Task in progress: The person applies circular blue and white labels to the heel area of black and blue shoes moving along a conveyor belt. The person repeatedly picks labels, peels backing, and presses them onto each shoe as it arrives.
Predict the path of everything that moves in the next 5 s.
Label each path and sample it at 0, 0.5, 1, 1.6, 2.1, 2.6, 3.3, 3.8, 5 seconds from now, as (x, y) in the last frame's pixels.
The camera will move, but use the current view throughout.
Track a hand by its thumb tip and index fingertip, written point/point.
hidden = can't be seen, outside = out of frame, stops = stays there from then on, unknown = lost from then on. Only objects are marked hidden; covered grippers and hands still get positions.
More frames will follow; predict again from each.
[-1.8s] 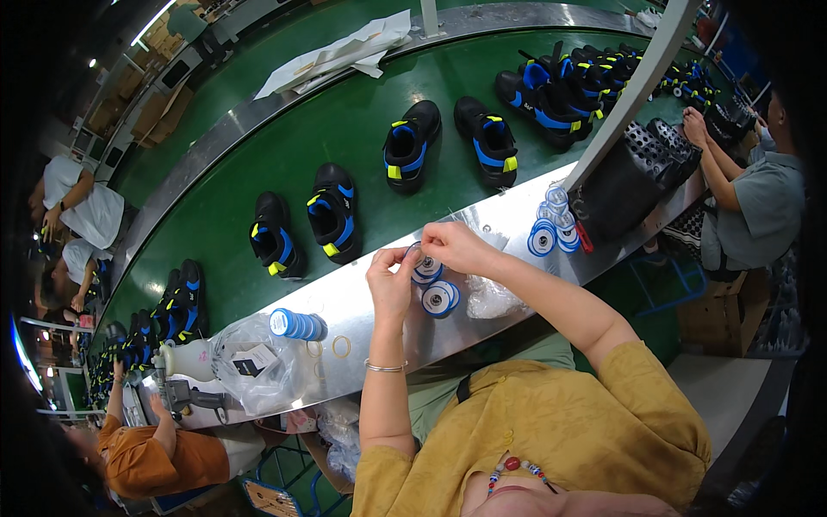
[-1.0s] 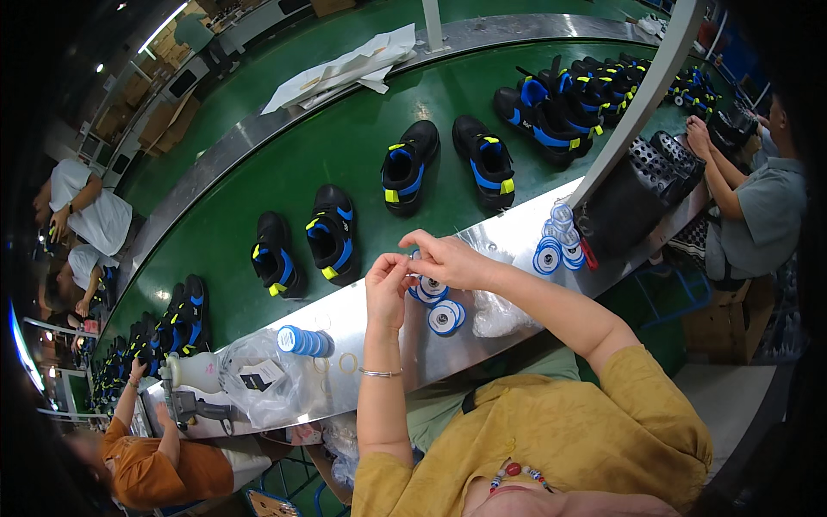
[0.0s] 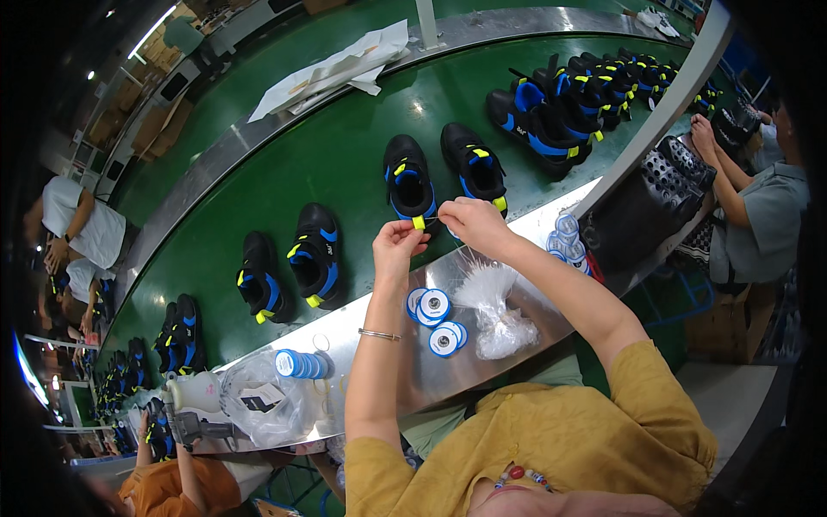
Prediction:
round blue and white tag: (454, 230) (437, 233) (418, 237) (412, 240) (404, 243) (401, 248) (395, 256) stops
black and blue shoe: (408, 181) (404, 182) (383, 205) stops
left hand: (418, 228)/(413, 223) (411, 229)/(411, 228) (399, 222)/(401, 220) (398, 227)/(400, 227) (388, 237)/(385, 220) (384, 239)/(380, 223) (372, 249)/(364, 232) (496, 298)/(494, 278) (531, 291)/(527, 268)
right hand: (444, 217)/(444, 216) (425, 227)/(428, 224) (411, 213)/(408, 209) (408, 220)/(409, 222) (398, 225)/(400, 227) (392, 231)/(393, 235) (411, 222)/(411, 226) (457, 242)/(465, 238) (492, 227)/(484, 219)

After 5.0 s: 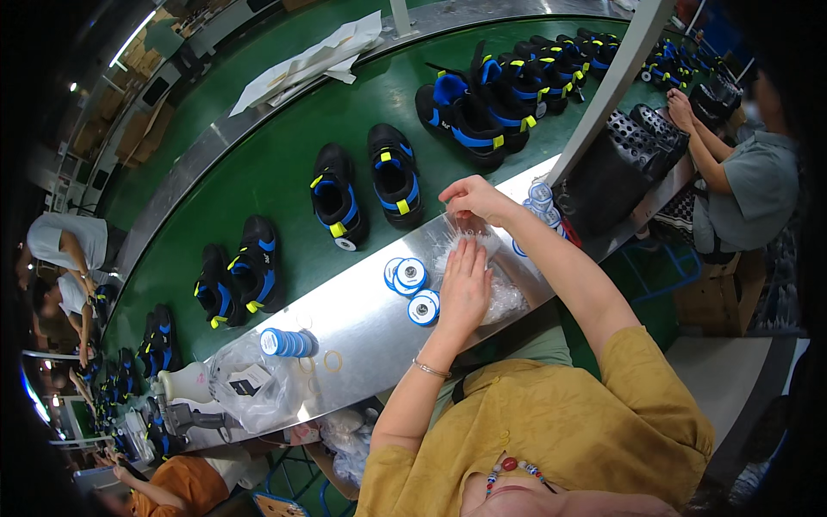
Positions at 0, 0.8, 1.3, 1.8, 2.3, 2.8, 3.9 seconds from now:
round blue and white tag: (411, 273) (418, 263) (412, 262) (409, 253) (419, 247) (431, 238) (498, 185)
left hand: (487, 271)/(482, 248) (428, 266)/(414, 248) (412, 256)/(403, 243) (409, 249)/(407, 247) (424, 242)/(421, 238) (434, 236)/(436, 232) (465, 154)/(464, 143)
right hand: (448, 209)/(440, 200) (481, 155)/(475, 152) (459, 194)/(457, 193) (444, 227)/(447, 225) (435, 230)/(441, 230) (451, 229)/(455, 226) (511, 160)/(509, 160)

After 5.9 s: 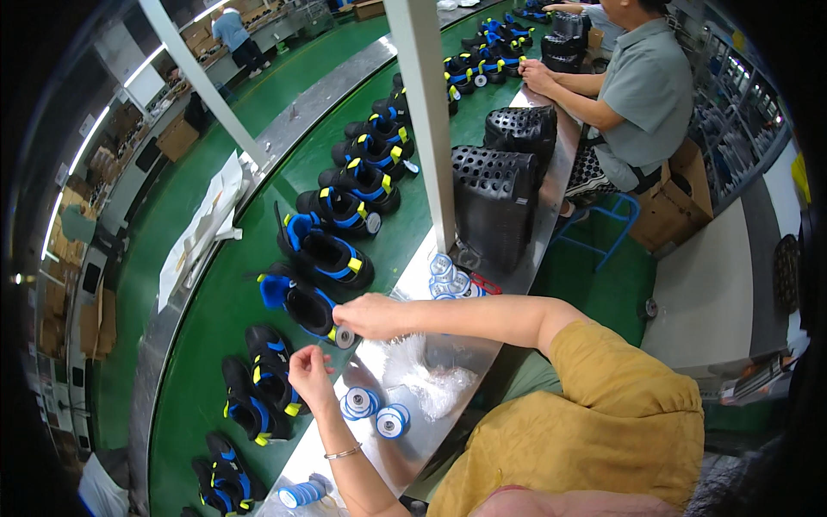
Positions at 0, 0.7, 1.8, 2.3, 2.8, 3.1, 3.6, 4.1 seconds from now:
round blue and white tag: (345, 336) (337, 340) (330, 355) (328, 359) (332, 382) stops
black and blue shoe: (302, 304) (302, 304) (302, 304) (302, 304) (311, 319) (316, 326) (307, 326) (304, 321)
left hand: (317, 343)/(317, 343) (325, 327)/(324, 327) (319, 348)/(304, 331) (312, 348)/(299, 334) (275, 322)/(271, 299) (281, 336)/(278, 321) (296, 339)/(273, 328) (295, 344)/(278, 333)
right hand: (345, 323)/(344, 319) (325, 315)/(327, 314) (316, 345)/(319, 342) (312, 349)/(315, 346) (299, 305)/(279, 281) (299, 314)/(288, 315) (280, 330)/(266, 322) (305, 326)/(296, 329)

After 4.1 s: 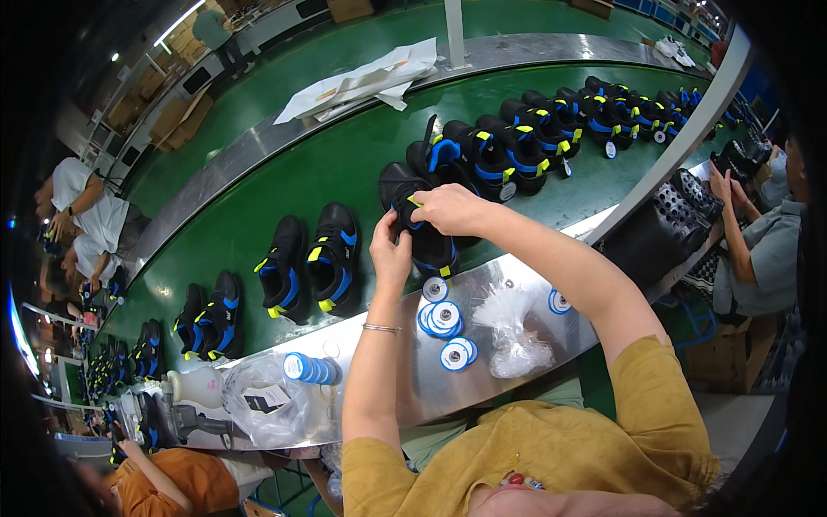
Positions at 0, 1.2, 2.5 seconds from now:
round blue and white tag: (434, 290) (416, 300) (394, 290)
black and blue shoe: (416, 220) (398, 208) (367, 230)
black and blue shoe: (447, 167) (447, 167) (420, 202)
left hand: (405, 231)/(395, 212) (417, 239)/(373, 209) (357, 229)/(337, 225)
right hand: (433, 221)/(421, 218) (434, 220)/(410, 200) (430, 242)/(428, 229)

